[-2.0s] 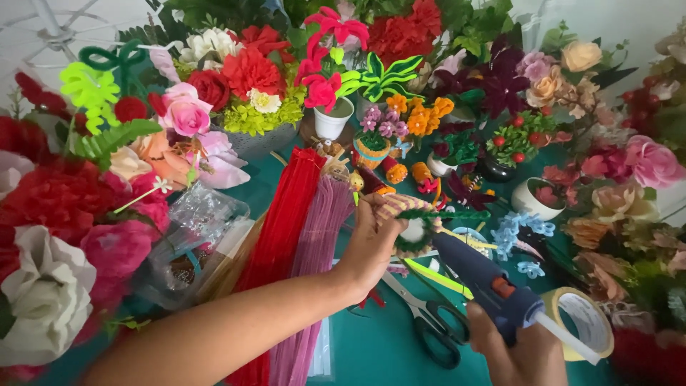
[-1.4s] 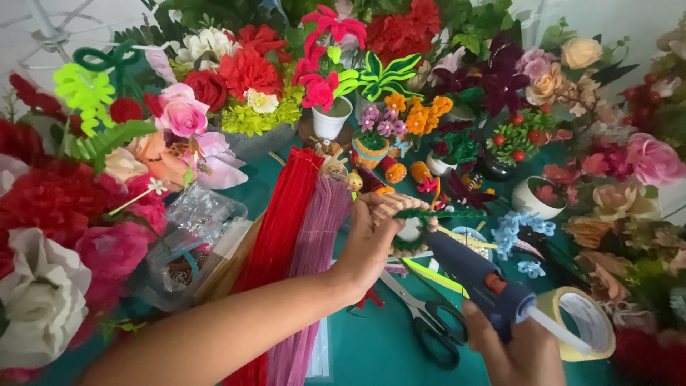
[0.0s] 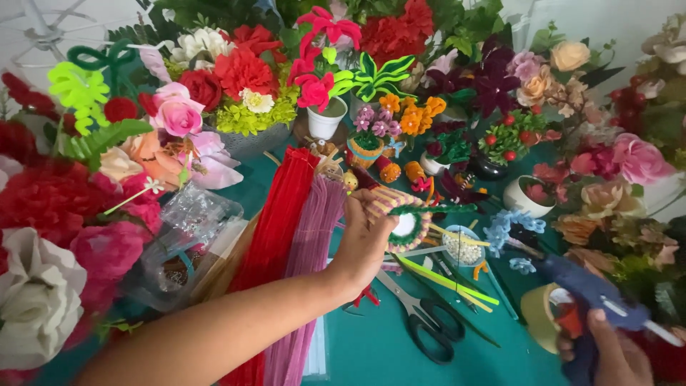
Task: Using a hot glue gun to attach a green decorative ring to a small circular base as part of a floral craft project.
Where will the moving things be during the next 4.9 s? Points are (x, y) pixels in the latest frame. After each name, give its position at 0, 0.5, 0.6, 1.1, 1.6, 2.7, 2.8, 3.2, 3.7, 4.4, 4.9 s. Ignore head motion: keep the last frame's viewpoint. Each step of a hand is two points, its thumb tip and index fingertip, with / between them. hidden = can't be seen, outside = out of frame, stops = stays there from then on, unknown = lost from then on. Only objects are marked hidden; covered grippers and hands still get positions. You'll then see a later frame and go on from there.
blue hot glue gun: (592, 300) (588, 312) (586, 313) (593, 321) stops
small woven pot with green ring: (400, 220) (399, 220) (400, 220) (401, 223) (398, 220) (408, 233) (406, 236) (405, 235) (400, 229) (405, 235) (404, 236)
left hand: (390, 219)/(379, 205) (390, 218)/(379, 203) (390, 218)/(379, 204) (390, 222)/(379, 208) (387, 218)/(377, 204) (406, 222)/(409, 204) (401, 225)/(404, 209) (410, 236)/(397, 216) (397, 227)/(385, 208) (393, 228)/(391, 198) (403, 230)/(397, 211)
right hand: (590, 307)/(569, 322) (581, 320)/(594, 361) (582, 323)/(600, 357) (456, 236)/(455, 210) (425, 246)/(426, 228) (432, 247)/(433, 233) (428, 249)/(430, 237) stops

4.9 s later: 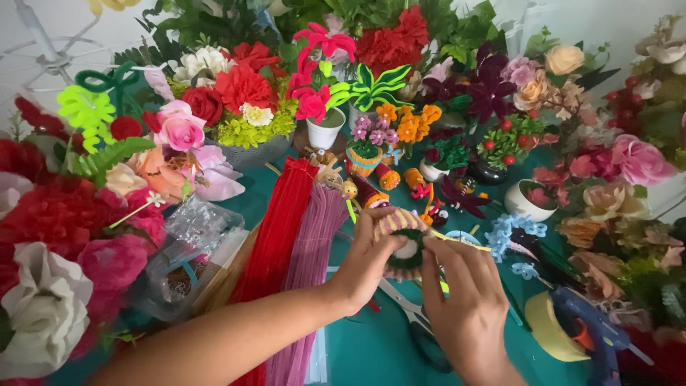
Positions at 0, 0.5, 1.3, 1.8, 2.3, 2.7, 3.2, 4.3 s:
blue hot glue gun: (594, 325) (594, 325) (595, 330) (598, 325) (576, 320) (481, 298) (469, 293) (477, 295)
left hand: (401, 236)/(396, 218) (398, 235)/(393, 218) (397, 232)/(394, 217) (395, 223)/(390, 212) (386, 223)/(387, 220) stops
right hand: (425, 257)/(427, 240) (426, 255)/(427, 240) (610, 343)/(620, 343) (617, 338)/(608, 349) (549, 337)/(514, 344) (461, 308)/(468, 304) (451, 307)/(476, 293) (456, 309)/(492, 293)

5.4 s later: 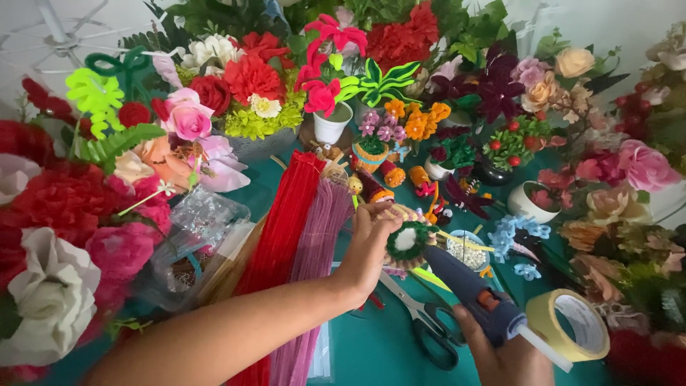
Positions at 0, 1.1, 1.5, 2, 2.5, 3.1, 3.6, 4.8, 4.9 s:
blue hot glue gun: (481, 299) (601, 312) (599, 322) (596, 325) stops
small woven pot with green ring: (406, 239) (404, 235) (401, 228) (400, 227) (406, 235) (411, 240) (407, 238) (407, 243) (408, 245)
left hand: (393, 221)/(390, 213) (391, 217)/(386, 209) (389, 212)/(377, 205) (387, 211)/(379, 204) (393, 217)/(402, 206) (401, 220)/(410, 211) (396, 215)/(408, 206) (411, 234)/(411, 215) (411, 237)/(412, 217)
right hand: (459, 313)/(497, 299) (587, 309)/(574, 345) (578, 323)/(594, 369) (552, 281)/(578, 267) (455, 246)/(453, 230) (439, 241)/(442, 230) (422, 250)/(430, 243) (427, 251)/(434, 225) (423, 253)/(431, 224)

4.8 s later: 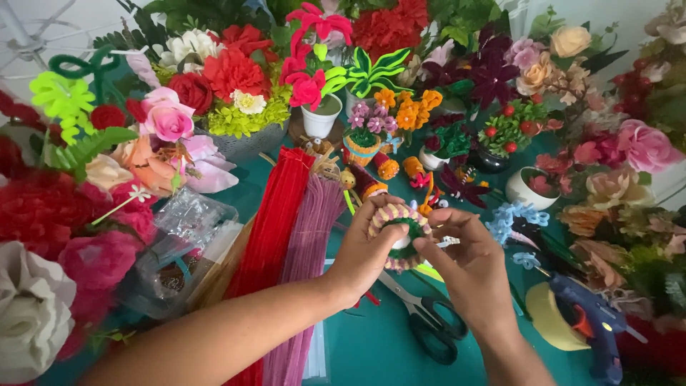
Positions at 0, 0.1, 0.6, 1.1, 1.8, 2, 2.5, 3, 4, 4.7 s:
small woven pot with green ring: (400, 236) (401, 237) (401, 241) (403, 242) (402, 243) (403, 243) (412, 229) (421, 233) (422, 239) (421, 239)
left hand: (404, 227)/(404, 206) (404, 229)/(404, 208) (403, 232)/(405, 212) (394, 218)/(405, 213) (390, 218)/(405, 212) (386, 215)/(408, 213) (389, 212)/(410, 201) (415, 242)/(418, 200) (417, 248)/(421, 201) (417, 248)/(422, 202)
right hand: (420, 243)/(427, 215) (417, 246)/(424, 215) (421, 244)/(417, 221) (419, 245)/(422, 223) (418, 244)/(420, 221) (419, 244)/(421, 220) (402, 263)/(430, 208) (448, 230)/(433, 203) (439, 237)/(433, 213) (442, 235)/(434, 215)

